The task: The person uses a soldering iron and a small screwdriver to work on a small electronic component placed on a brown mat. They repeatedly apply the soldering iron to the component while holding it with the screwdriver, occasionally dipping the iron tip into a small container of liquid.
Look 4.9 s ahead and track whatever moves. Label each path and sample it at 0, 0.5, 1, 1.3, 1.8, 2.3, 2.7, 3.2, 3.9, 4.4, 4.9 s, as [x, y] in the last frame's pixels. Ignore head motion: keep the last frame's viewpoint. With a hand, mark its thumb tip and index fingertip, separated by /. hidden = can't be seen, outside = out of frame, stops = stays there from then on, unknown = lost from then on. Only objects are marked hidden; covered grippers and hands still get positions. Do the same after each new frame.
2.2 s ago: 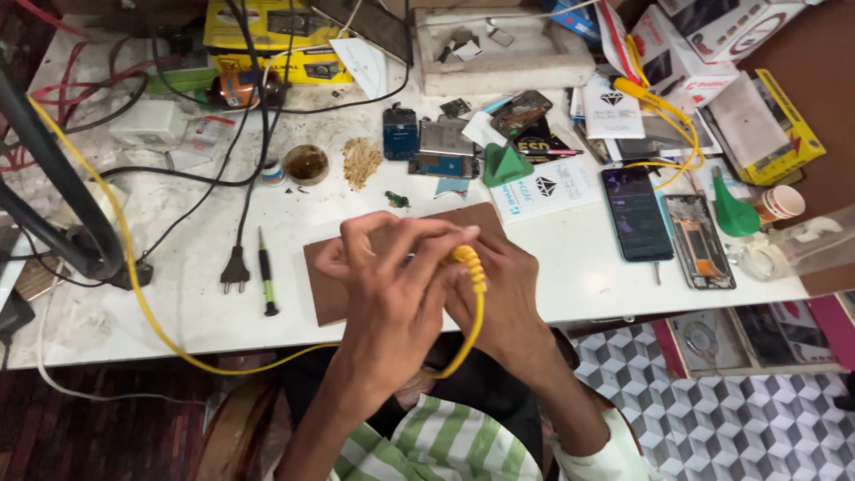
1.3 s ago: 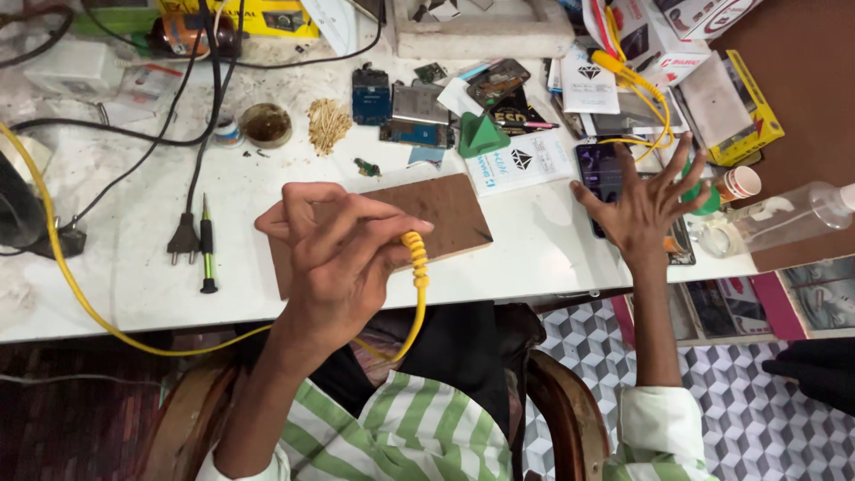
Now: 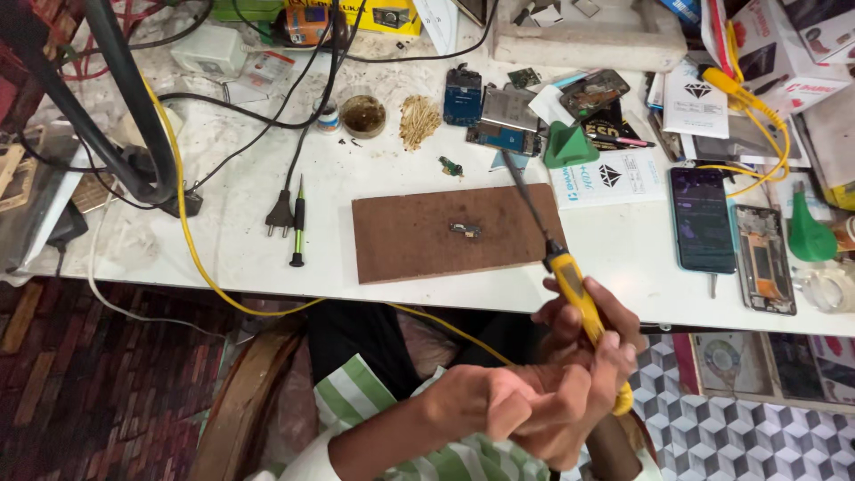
yellow soldering iron: [564, 270] [638, 201] [674, 238] [667, 243] [657, 252] [657, 261] [755, 295] [703, 324] [600, 221] [448, 139] [424, 160]
left hand: [578, 351]/[597, 343] [433, 215]/[410, 214] [450, 232]/[406, 195] [505, 303]/[492, 237] [494, 279]/[474, 192] [448, 298]/[408, 233] outside/[536, 447] [591, 426]/[611, 422] [586, 415]/[597, 399] [513, 456]/[513, 443] [364, 362]/[370, 350]
right hand: [576, 303]/[595, 285] [666, 227]/[657, 203] [720, 270]/[695, 246] [711, 274]/[693, 250] [699, 280]/[680, 263] [704, 292]/[675, 267] [771, 353]/[737, 317] [674, 391]/[717, 364] [622, 260]/[621, 228] [464, 151]/[449, 131] [432, 175]/[421, 150]

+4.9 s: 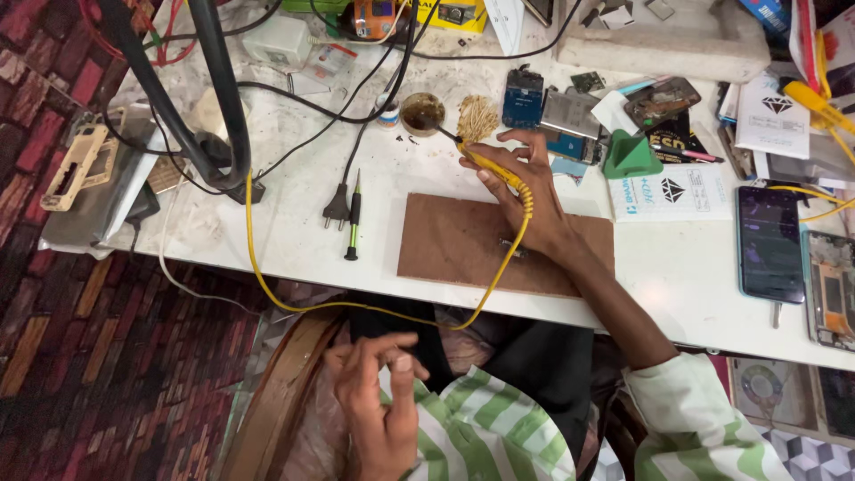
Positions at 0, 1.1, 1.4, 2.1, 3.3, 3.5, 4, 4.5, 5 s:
yellow soldering iron: [474, 155] [636, 262] [649, 290] [678, 259] [694, 268] [690, 268] [684, 263] [671, 283] [668, 291]
small green and black screwdriver: [354, 218] [347, 232] [387, 295] [508, 160] [516, 223] [517, 216] [497, 210] [520, 221] [501, 212]
left hand: [405, 355]/[410, 342] [351, 268]/[335, 278] [377, 295]/[366, 292] [504, 143]/[493, 140] [537, 218]/[521, 205] [546, 202]/[526, 199] [502, 172]/[498, 177] [544, 208]/[531, 202] [516, 190]/[506, 187]
right hand: [482, 172]/[471, 144] [662, 280]/[651, 265] [685, 320]/[667, 298] [679, 283]/[685, 258] [698, 293]/[705, 272] [687, 292]/[705, 273] [694, 291]/[696, 268] [723, 313]/[687, 291] [732, 317]/[686, 300]

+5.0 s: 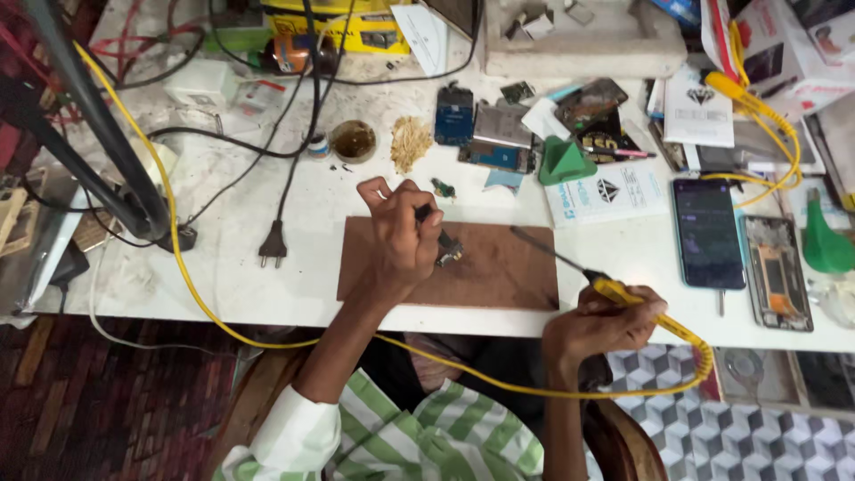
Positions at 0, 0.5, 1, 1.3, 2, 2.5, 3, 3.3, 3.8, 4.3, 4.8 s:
small green and black screwdriver: [436, 227] [443, 217] [434, 230] [435, 232] [438, 226] [432, 234] [441, 233] [432, 228] [440, 227] [447, 220] [458, 228]
left hand: [441, 207]/[431, 204] [456, 198]/[436, 197] [449, 211]/[436, 209] [452, 214]/[434, 210] [456, 209]/[438, 201] [438, 216]/[437, 209] [458, 218]/[443, 210] [439, 207]/[426, 198] [443, 218]/[437, 208] [459, 203]/[455, 202] [471, 219]/[466, 212]

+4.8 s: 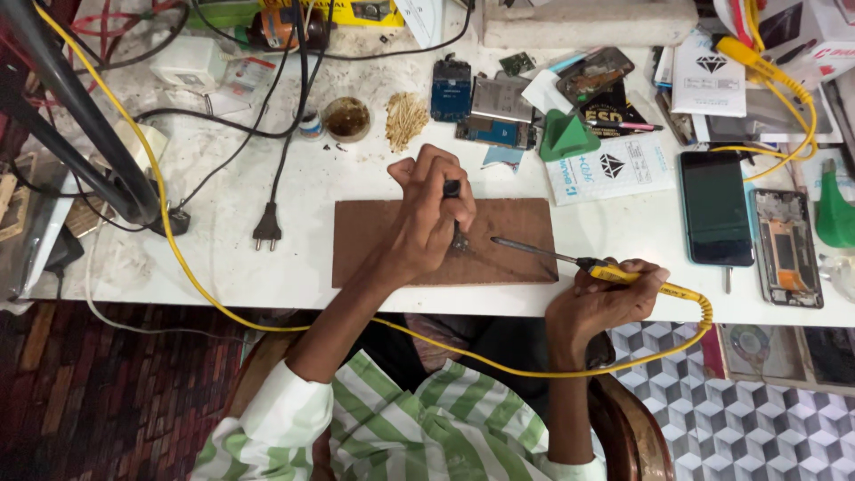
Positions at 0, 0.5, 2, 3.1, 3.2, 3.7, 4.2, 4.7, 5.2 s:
yellow soldering iron: [607, 271] [610, 268] [588, 209] [576, 226] [583, 224] [586, 219] [600, 207] [596, 228] [597, 243]
small green and black screwdriver: [454, 211] [428, 210] [403, 178] [407, 189] [406, 185] [414, 171] [401, 185] [436, 199] [417, 197]
left hand: [467, 201]/[462, 194] [441, 197]/[434, 192] [395, 165]/[395, 150] [418, 187]/[414, 183] [410, 194]/[416, 194] [422, 181]/[401, 162] [403, 158]/[392, 142] [435, 192]/[432, 166] [414, 185]/[418, 161]
right hand: [670, 282]/[629, 273] [672, 278]/[630, 269] [600, 218]/[590, 202] [565, 242]/[574, 227] [572, 245]/[581, 229] [590, 240]/[592, 210] [601, 223]/[609, 199] [651, 236]/[611, 223] [661, 239]/[617, 242]

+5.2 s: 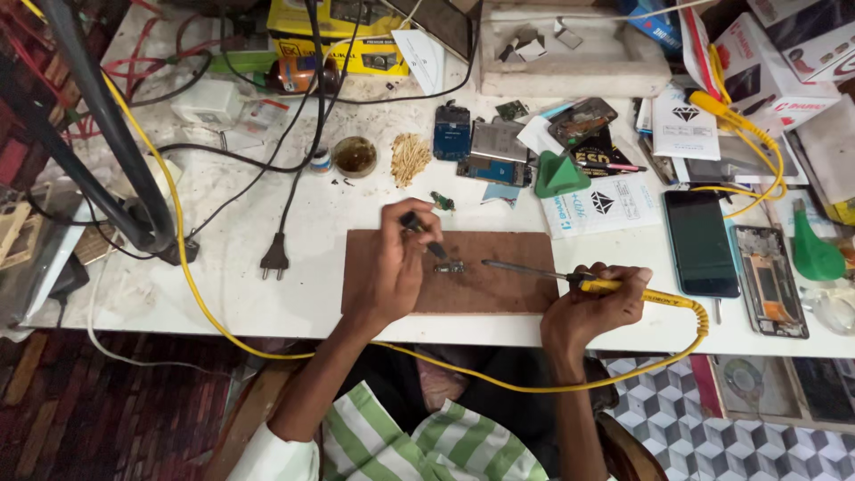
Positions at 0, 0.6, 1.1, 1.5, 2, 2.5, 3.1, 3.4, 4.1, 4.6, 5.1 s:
yellow soldering iron: [594, 283] [585, 284] [571, 282] [568, 286] [566, 288] [567, 291] [564, 292] [563, 292] [573, 271] [472, 164] [419, 164]
left hand: [425, 229]/[428, 207] [432, 233]/[431, 208] [437, 235]/[441, 205] [443, 235]/[441, 200] [445, 234]/[439, 196] [445, 235]/[436, 192] [442, 233]/[433, 192] [446, 238]/[436, 194] [441, 237]/[431, 192] [442, 242]/[435, 197] [446, 240]/[440, 193]
right hand: [654, 279]/[613, 282] [637, 269]/[605, 285] [620, 267]/[582, 284] [622, 274]/[583, 285] [616, 277]/[578, 287] [619, 281]/[584, 289] [614, 282]/[576, 295] [613, 283]/[576, 297] [624, 266]/[586, 266] [491, 166]/[480, 157] [427, 175]/[413, 158]

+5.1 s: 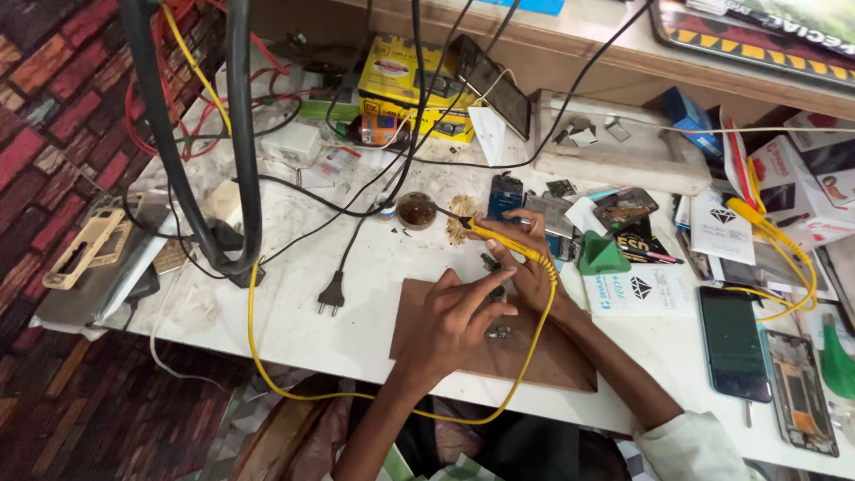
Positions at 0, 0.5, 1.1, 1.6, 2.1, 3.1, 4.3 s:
yellow soldering iron: [484, 231] [470, 240] [645, 339] [654, 367] [638, 369] [649, 378] [629, 393]
small green and black screwdriver: [497, 301] [501, 306] [483, 306] [495, 322] [489, 309] [478, 307] [483, 313]
small circuit board component: [498, 331] [498, 331] [498, 331] [507, 347] [506, 343] [498, 347] [498, 347]
left hand: [509, 310]/[512, 266] [514, 317]/[517, 275] [482, 299]/[486, 265] [494, 307]/[505, 285] [487, 296]/[495, 279] [477, 297]/[484, 285] [485, 304]/[494, 287]
right hand: [490, 243]/[478, 224] [475, 257]/[466, 232] [700, 361]/[659, 335] [703, 383]/[659, 360] [687, 376]/[649, 364] [698, 393]/[663, 386] [687, 391]/[651, 400]

